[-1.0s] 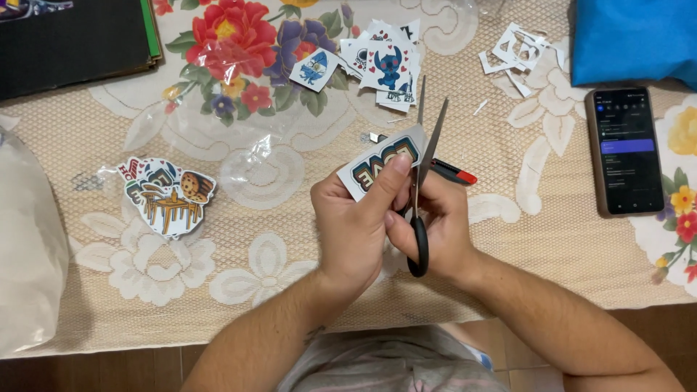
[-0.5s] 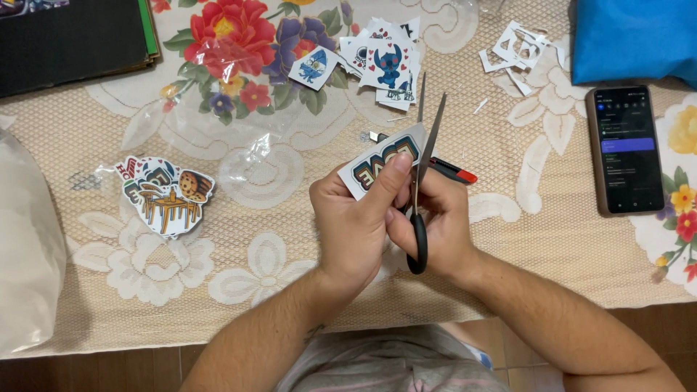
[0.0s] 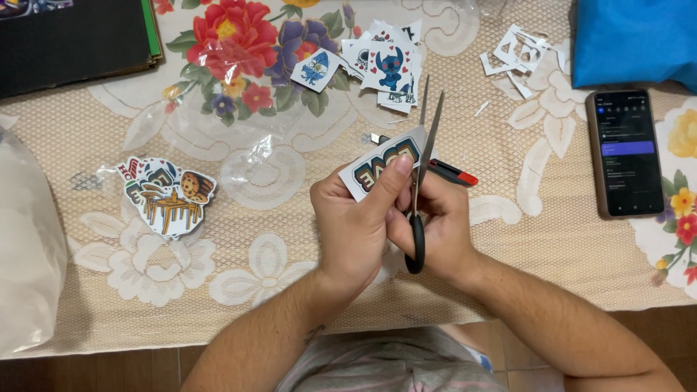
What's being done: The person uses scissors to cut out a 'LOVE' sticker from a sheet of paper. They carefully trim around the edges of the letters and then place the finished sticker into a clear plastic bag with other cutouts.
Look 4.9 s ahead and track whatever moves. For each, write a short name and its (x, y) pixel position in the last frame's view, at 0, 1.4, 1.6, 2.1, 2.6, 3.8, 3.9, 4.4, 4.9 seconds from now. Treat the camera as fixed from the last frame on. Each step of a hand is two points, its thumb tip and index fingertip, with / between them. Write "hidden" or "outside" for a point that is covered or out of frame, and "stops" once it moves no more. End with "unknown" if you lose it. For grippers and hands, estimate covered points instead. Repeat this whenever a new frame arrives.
black-handled scissors: (417, 185) (422, 186) (421, 187) (421, 185) (421, 180) (428, 177) stops
LOVE sticker on white paper: (383, 163) (388, 164) (387, 163) (386, 159) (388, 155) (394, 158) (393, 157) (387, 143) (386, 131)
left hand: (406, 156)/(399, 186) (418, 160)/(407, 184) (422, 159)/(408, 179) (421, 160)/(409, 172) (420, 158)/(412, 162) (417, 161)/(414, 141) (417, 160)/(413, 140) (410, 155)/(403, 148) (404, 147)/(397, 137)
right hand: (377, 206)/(397, 209) (388, 209)/(407, 210) (390, 210)/(406, 212) (386, 209)/(403, 214) (389, 206)/(405, 212) (392, 204)/(411, 210) stops

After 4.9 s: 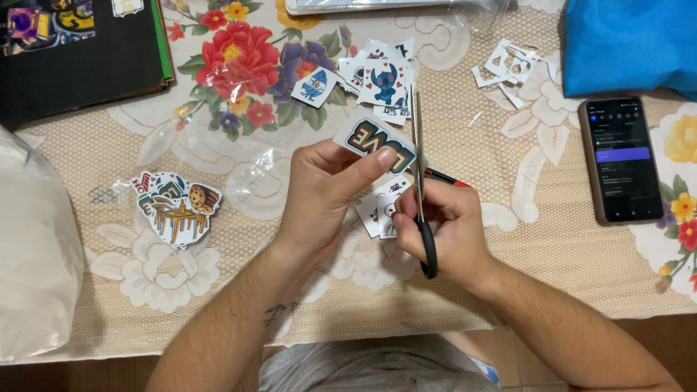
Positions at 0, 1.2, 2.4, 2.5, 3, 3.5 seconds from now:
LOVE sticker on white paper: (377, 144) (389, 148) (387, 139) (387, 139) (386, 136) (393, 134)
left hand: (393, 158)/(388, 149) (401, 159)/(395, 153) (393, 153)/(383, 165) (394, 152)/(384, 165) (394, 151)/(386, 159) (401, 143)/(392, 149)

